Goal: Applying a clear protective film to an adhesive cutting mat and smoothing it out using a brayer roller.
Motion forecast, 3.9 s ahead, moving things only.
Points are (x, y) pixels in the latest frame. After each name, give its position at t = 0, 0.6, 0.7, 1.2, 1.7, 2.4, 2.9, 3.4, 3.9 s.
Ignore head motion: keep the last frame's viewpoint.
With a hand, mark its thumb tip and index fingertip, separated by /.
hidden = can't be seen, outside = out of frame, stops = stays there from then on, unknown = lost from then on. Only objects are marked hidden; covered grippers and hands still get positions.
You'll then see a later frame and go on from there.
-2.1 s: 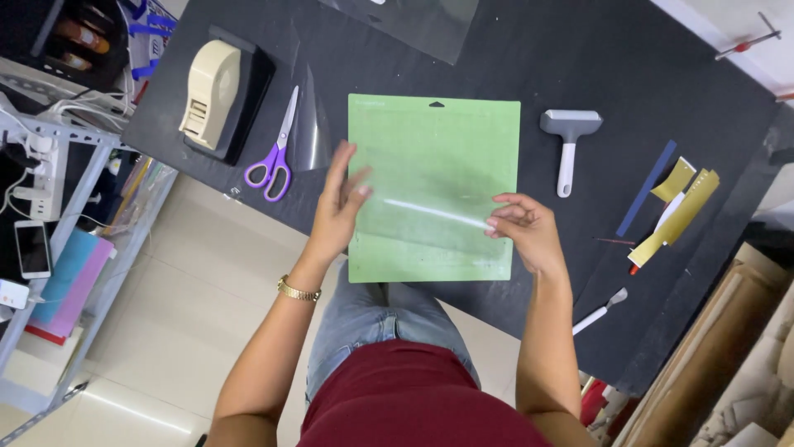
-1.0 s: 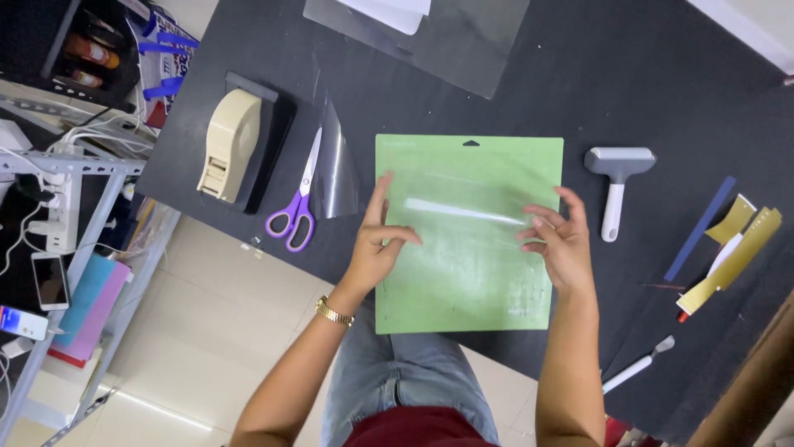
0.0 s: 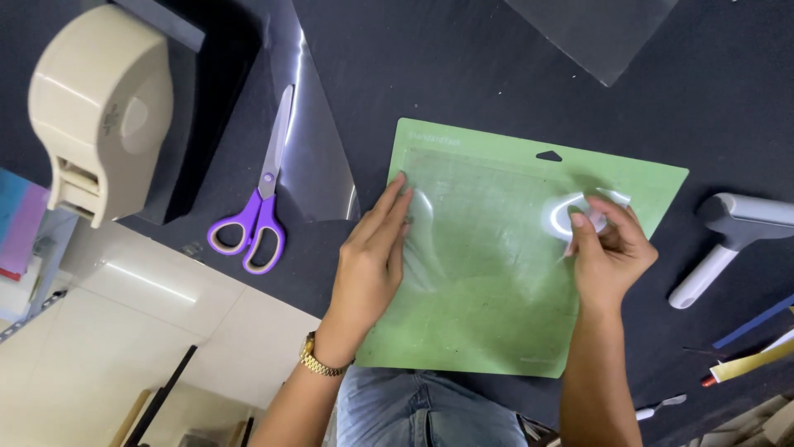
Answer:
clear plastic film sheet: (490, 230) (494, 223) (494, 223) (489, 222) (477, 274) (473, 290) (475, 296) stops
left hand: (401, 227)/(409, 192) (400, 221)/(411, 181) (401, 219)/(412, 176) (400, 220)/(413, 172) (403, 278)/(430, 239) (399, 294)/(448, 260) stops
right hand: (574, 212)/(588, 201) (576, 214)/(591, 207) (576, 215)/(591, 209) (573, 216)/(591, 209) (634, 212)/(653, 196) (450, 123)/(458, 139) (449, 122)/(457, 140) (450, 135)/(453, 139) (456, 130)/(459, 140)

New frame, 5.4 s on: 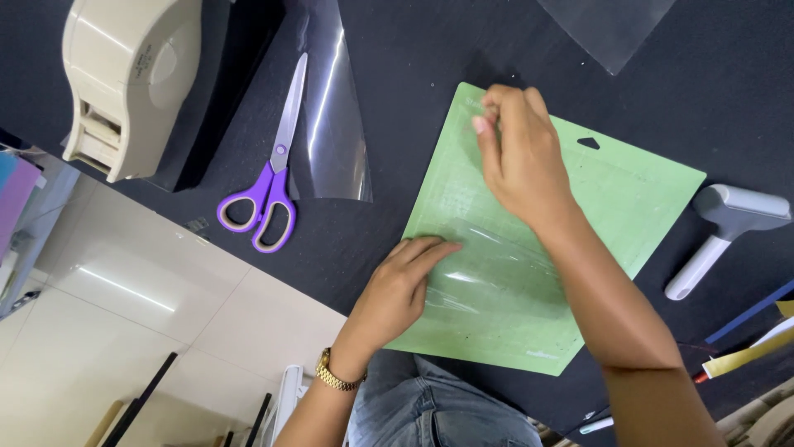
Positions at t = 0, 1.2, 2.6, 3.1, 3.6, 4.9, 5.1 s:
clear plastic film sheet: (496, 279) (502, 280) (414, 307) (426, 301) (450, 324) (531, 211) (529, 204)
small scrap of clear tape: (489, 114) (517, 58) hidden hidden hidden hidden hidden
left hand: (414, 273)/(458, 243) (420, 271)/(459, 245) (392, 253)/(399, 251) (390, 254)/(403, 236) (393, 258)/(408, 238) (442, 217)/(437, 186) (441, 213)/(435, 183)
right hand: (481, 119)/(485, 107) (531, 51)/(532, 67) unknown

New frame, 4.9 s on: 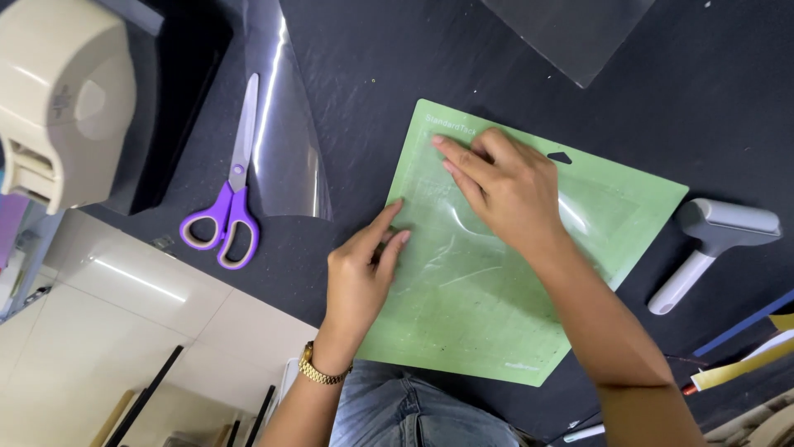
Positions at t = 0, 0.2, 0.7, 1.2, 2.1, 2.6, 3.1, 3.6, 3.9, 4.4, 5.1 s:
clear plastic film sheet: (496, 230) (494, 225) (499, 225) (496, 222) (499, 219) (504, 217) (506, 215) (492, 211) stops
grey and white brayer roller: (710, 245) (710, 245) (710, 245) (710, 245) (710, 245) (710, 245) (710, 245) (710, 245) (710, 245) (712, 230) (596, 212)
left hand: (407, 234)/(401, 203) (406, 230)/(399, 200) (404, 228)/(397, 198) (404, 232)/(397, 201) (401, 228)/(384, 217) (416, 229)/(425, 199) (460, 208)/(447, 165) (480, 206)/(445, 149) (479, 206)/(447, 148) (481, 214)/(448, 149) (493, 225)/(448, 149)
right hand: (449, 162)/(435, 145) (447, 159)/(432, 142) (446, 157)/(429, 137) (435, 158)/(425, 135) (421, 169)/(425, 131) (428, 170)/(432, 137) (466, 167)/(455, 135) (479, 200)/(542, 150) (483, 203)/(546, 151) (682, 255)/(697, 266) (573, 258)/(608, 217)

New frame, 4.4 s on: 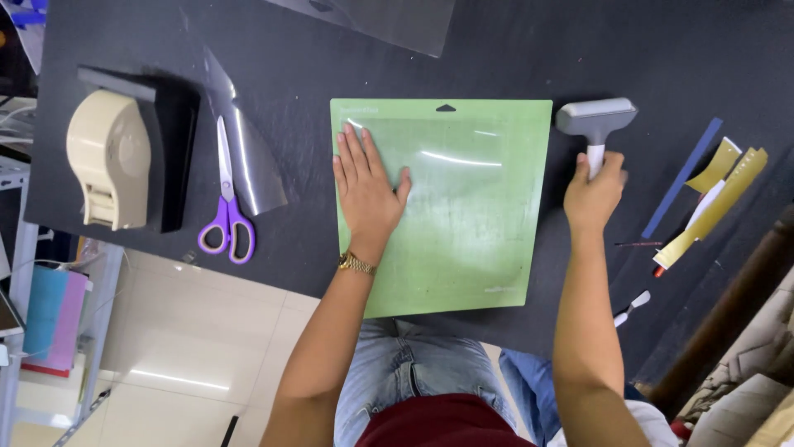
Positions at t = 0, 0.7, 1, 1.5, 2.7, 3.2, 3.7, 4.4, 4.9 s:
grey and white brayer roller: (595, 132) (481, 139) (480, 187) (482, 159) (503, 149) (373, 146) (359, 150) (491, 169) (355, 218)
left hand: (409, 172)/(364, 131) (422, 178)/(366, 132) (421, 178)/(367, 132) (423, 177)/(368, 133) (391, 174)/(364, 134) (354, 186)/(314, 152) (341, 189)/(301, 157) (354, 257)/(351, 240) (361, 259)/(340, 240)
right hand: (583, 158)/(597, 162) (479, 177)/(488, 139) (475, 217)/(486, 180) (478, 198)/(488, 159) (514, 162)/(506, 148) (384, 157)/(372, 140) (376, 158)/(367, 144) (510, 177)/(494, 163) (378, 228)/(360, 214)

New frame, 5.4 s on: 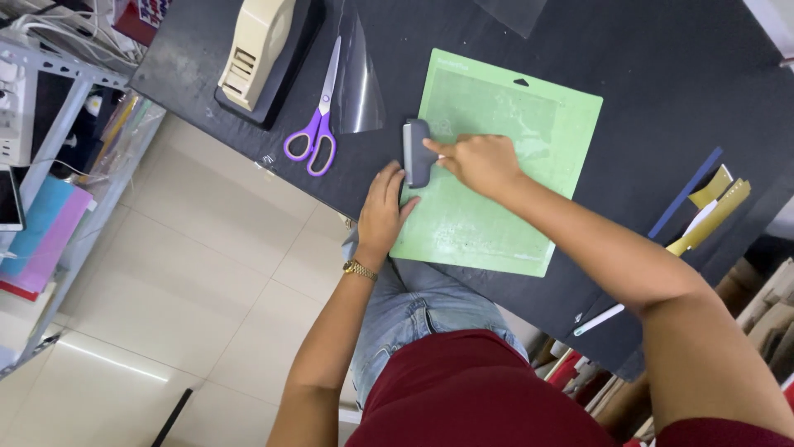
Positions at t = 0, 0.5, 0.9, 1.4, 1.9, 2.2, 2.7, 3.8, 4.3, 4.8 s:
green cutting mat: (494, 166) (507, 174) (506, 172) (506, 174) (509, 175) (507, 173) (502, 178) (506, 175) (505, 179) (506, 182)
grey and white brayer roller: (424, 154) (467, 225) (466, 113) (467, 133) (499, 217) (517, 177) (515, 204) (553, 188) (563, 92) (463, 115)
left hand: (417, 197)/(401, 170) (442, 229)/(422, 189) (449, 229)/(423, 188) (449, 227)/(426, 188) (451, 175)/(444, 140) (467, 141)/(453, 103) (465, 143)/(451, 104) (460, 161)/(462, 116) (442, 226)/(429, 183) (445, 237)/(413, 188)
right hand: (446, 164)/(433, 150) (468, 254)/(471, 223) (466, 151)/(470, 117) (468, 168)/(470, 133) (507, 246)/(505, 217) (523, 201)/(519, 177) (524, 227)/(519, 202) (559, 209)/(554, 186) (590, 109)/(577, 89) (483, 119)/(466, 109)

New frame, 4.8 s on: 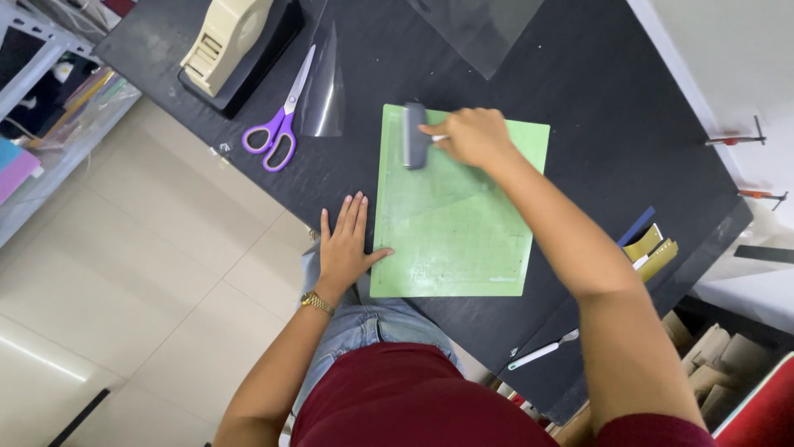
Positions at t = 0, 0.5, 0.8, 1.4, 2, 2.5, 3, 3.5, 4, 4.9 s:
grey and white brayer roller: (422, 137) (546, 141) (526, 174) (401, 191) (388, 189) (412, 260) (422, 122) (409, 203) (455, 218) (460, 222)
left hand: (392, 250)/(367, 198) (382, 251)/(370, 203) (372, 261)/(371, 215) (369, 265)/(360, 207) (369, 267)/(362, 208) (370, 265)/(358, 205) (369, 265)/(360, 207) (369, 265)/(364, 211) (369, 260)/(377, 224) (346, 250)/(342, 252)
right hand: (439, 143)/(425, 132) (554, 146)/(549, 138) (544, 181)/(534, 171) (424, 198)/(410, 188) (410, 200)/(395, 187) (411, 283)/(416, 255) (422, 145)/(432, 122) (407, 224)/(418, 199) (446, 241)/(459, 217) (458, 233)/(469, 213)

